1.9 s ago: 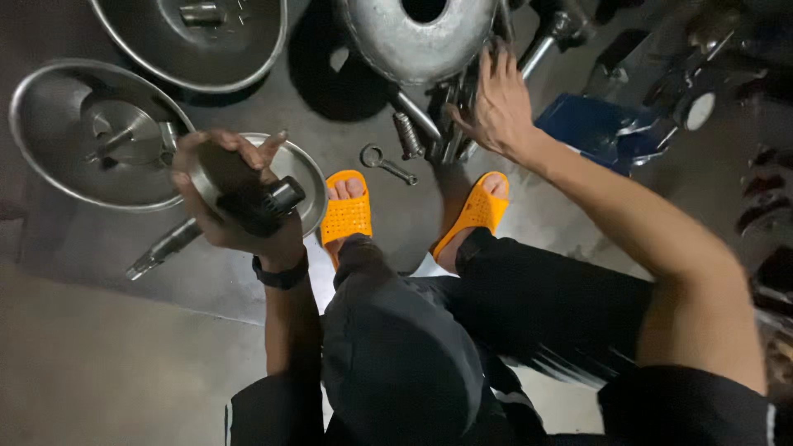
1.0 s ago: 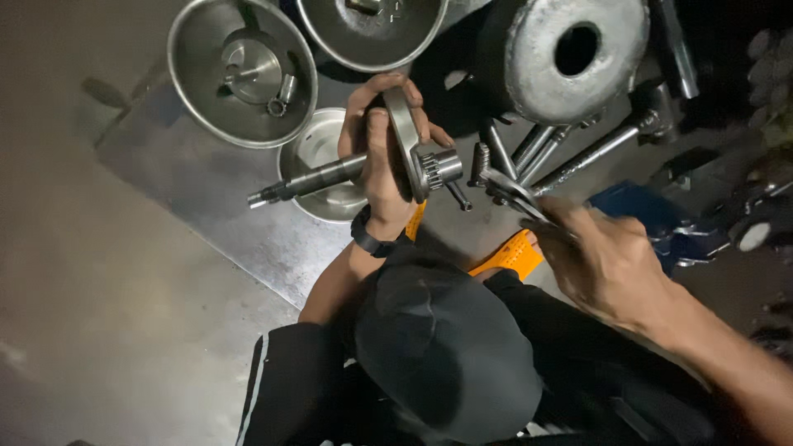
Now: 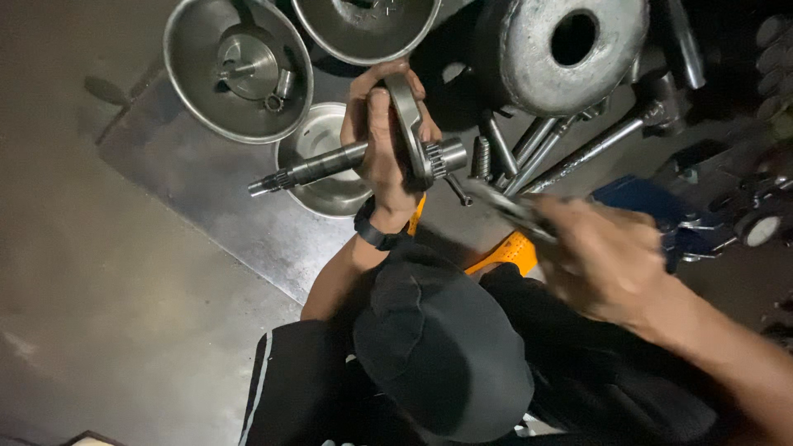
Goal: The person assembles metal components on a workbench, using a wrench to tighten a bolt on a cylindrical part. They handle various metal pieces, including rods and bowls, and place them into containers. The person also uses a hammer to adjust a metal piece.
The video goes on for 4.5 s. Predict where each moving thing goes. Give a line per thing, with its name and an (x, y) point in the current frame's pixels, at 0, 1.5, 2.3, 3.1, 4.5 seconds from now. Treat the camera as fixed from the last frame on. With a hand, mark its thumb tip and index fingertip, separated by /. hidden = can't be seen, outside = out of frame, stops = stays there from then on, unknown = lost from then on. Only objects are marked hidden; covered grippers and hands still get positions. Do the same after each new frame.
steel crankshaft half with gear-like bearing: (390, 149) (476, 176) (624, 161) (545, 58) (572, 49)
steel connecting rod: (457, 190) (457, 190) (457, 190) (457, 190) outside
metal snap-ring pliers: (513, 212) hidden (483, 168) stops
left hand: (379, 102)/(404, 83) (486, 148)/(531, 128) (584, 180)/(651, 104) (445, 198)/(465, 169) outside
right hand: (553, 225)/(530, 221) (503, 242)/(515, 169) (604, 236)/(758, 129) (578, 99)/(593, 34) unknown

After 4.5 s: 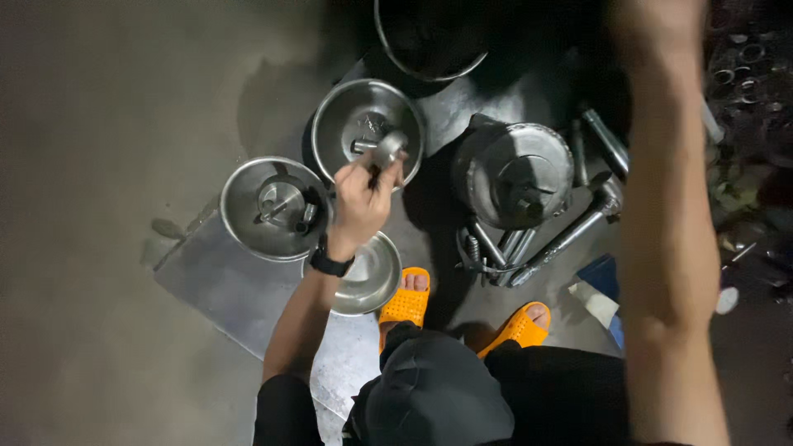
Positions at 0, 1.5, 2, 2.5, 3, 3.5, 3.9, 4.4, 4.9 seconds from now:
steel connecting rod: (384, 155) (612, 275) (455, 91) (341, 219) (676, 208) (682, 232) (640, 239) (617, 221) (621, 207)
dark sandpaper sheet: hidden (443, 265) (442, 144) (440, 58) hidden hidden hidden hidden hidden
left hand: (399, 168)/(399, 182) (466, 219)/(458, 191) (425, 105)/(416, 104) (275, 197)/(375, 187) (593, 266)/(564, 249) (529, 229)/(544, 162) (557, 238)/(526, 180) (573, 224)/(573, 188) (580, 225)/(574, 187)

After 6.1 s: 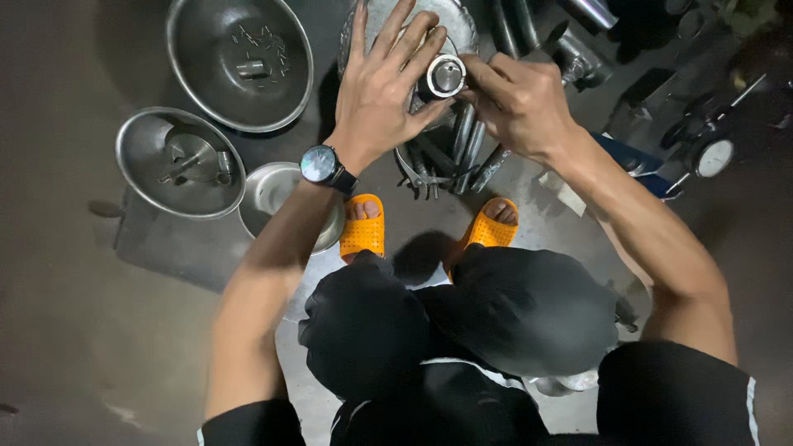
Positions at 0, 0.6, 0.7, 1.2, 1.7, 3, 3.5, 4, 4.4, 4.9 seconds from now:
steel crankshaft half with gear-like bearing: (434, 72) (434, 72) (434, 72) (434, 72) (434, 72) (393, 90) (428, 175) (331, 222) (331, 212) (329, 224)
steel connecting rod: (468, 82) (469, 82) (470, 84) (504, 72) (509, 155) (470, 193) stops
left hand: (453, 97)/(445, 36) (456, 99)/(446, 35) (452, 100)/(447, 36) (461, 96)/(448, 33) (463, 111)/(432, 24) (378, 200)/(380, 186) (426, 212)/(411, 178) (288, 209)/(343, 185) (296, 198)/(347, 178) (295, 208)/(336, 190)
right hand: (462, 86)/(460, 68) (464, 86)/(461, 65) (464, 87)/(461, 66) (510, 95)/(508, 49) (503, 161)/(507, 157) (403, 134)/(389, 41) (428, 256)/(446, 136) (458, 143)/(448, 133) (477, 116)/(497, 68) unknown

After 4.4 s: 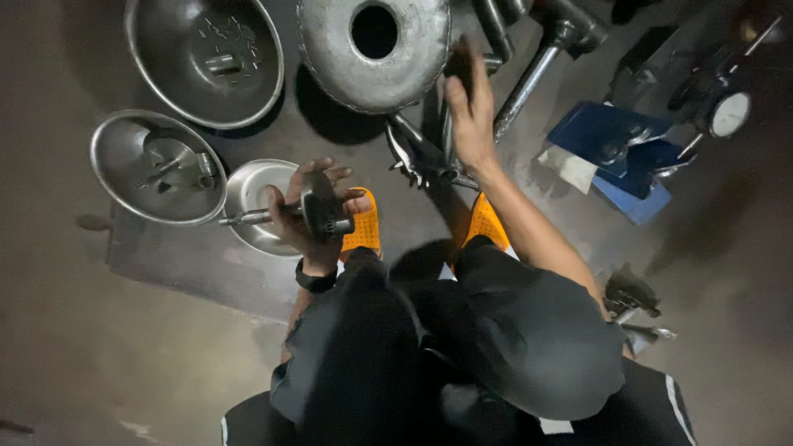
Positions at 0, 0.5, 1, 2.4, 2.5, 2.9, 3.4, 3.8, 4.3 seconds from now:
steel crankshaft half with gear-like bearing: (310, 213) (308, 225) (295, 200) (322, 207) (322, 208) (334, 209) (337, 208) (347, 209) (349, 200)
left hand: (268, 200)/(322, 174) (270, 211)/(311, 189) (267, 184)/(298, 156) (296, 182)/(318, 151) (298, 186)/(320, 154) (308, 187)/(339, 156) (311, 183)/(349, 160) (322, 186)/(357, 159) (316, 175)/(352, 151)

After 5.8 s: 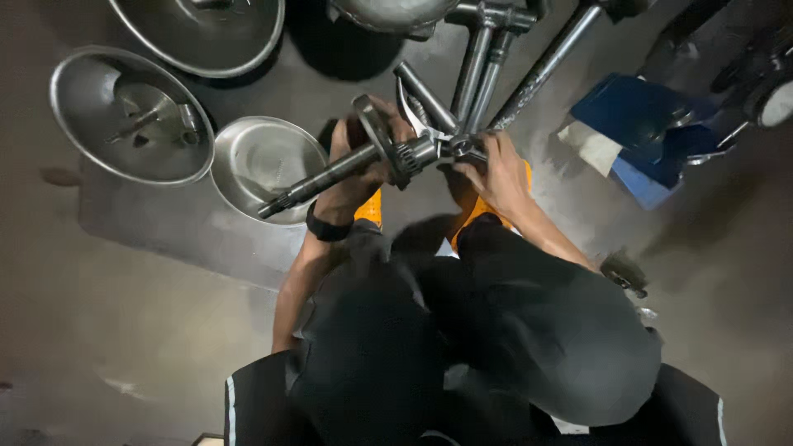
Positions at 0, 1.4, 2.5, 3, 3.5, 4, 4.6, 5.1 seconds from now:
steel crankshaft half with gear-like bearing: (372, 149) (387, 155) (371, 162) (373, 161) (361, 155) (361, 151) (375, 157) (376, 158)
steel connecting rod: (471, 151) (535, 153) outside stops
left hand: (420, 172)/(386, 130) (418, 179)/(392, 125) (402, 191)/(401, 127) (401, 191)/(400, 121) (370, 148)/(389, 129) (389, 169)/(383, 127) (403, 177)/(395, 125) (401, 195)/(385, 126)
right hand: (461, 168)/(479, 146) (526, 176)/(545, 128) (414, 212)/(408, 169) (407, 217)/(394, 162) outside outside (440, 182)/(444, 168) (426, 181)/(434, 168)

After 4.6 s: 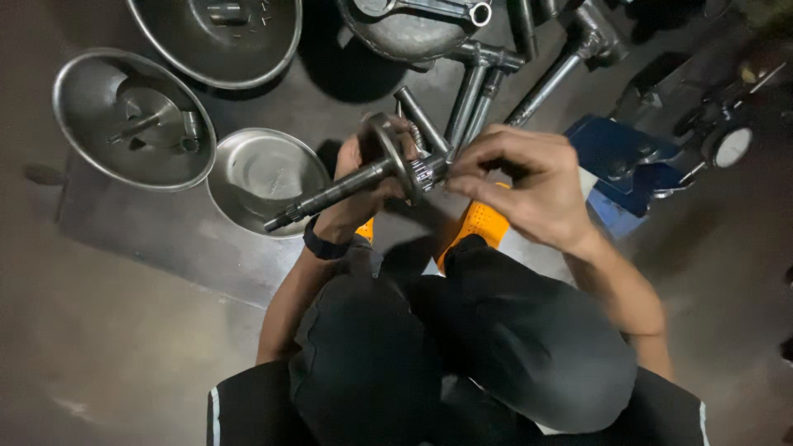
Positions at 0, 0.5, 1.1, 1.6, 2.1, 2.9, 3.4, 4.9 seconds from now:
steel crankshaft half with gear-like bearing: (387, 165) (387, 166) (375, 163) (349, 147) (356, 148) (337, 159) (361, 150) (367, 164)
steel connecting rod: (428, 7) (428, 7) (428, 7) (455, 172) (479, 193) (493, 127) (445, 173) (435, 167)
left hand: (412, 184)/(407, 137) (410, 201)/(397, 137) (395, 195)/(396, 134) (374, 178)/(355, 116) (389, 185)/(365, 116) (364, 196)/(358, 116) (387, 182)/(378, 103) (401, 193)/(390, 105)
right hand: (450, 188)/(455, 175) (436, 188)/(445, 176) (439, 92)/(443, 67) (464, 202)/(466, 190) (466, 220)/(471, 200) (513, 140)/(470, 118) (449, 174)/(438, 167) (438, 184)/(440, 173)

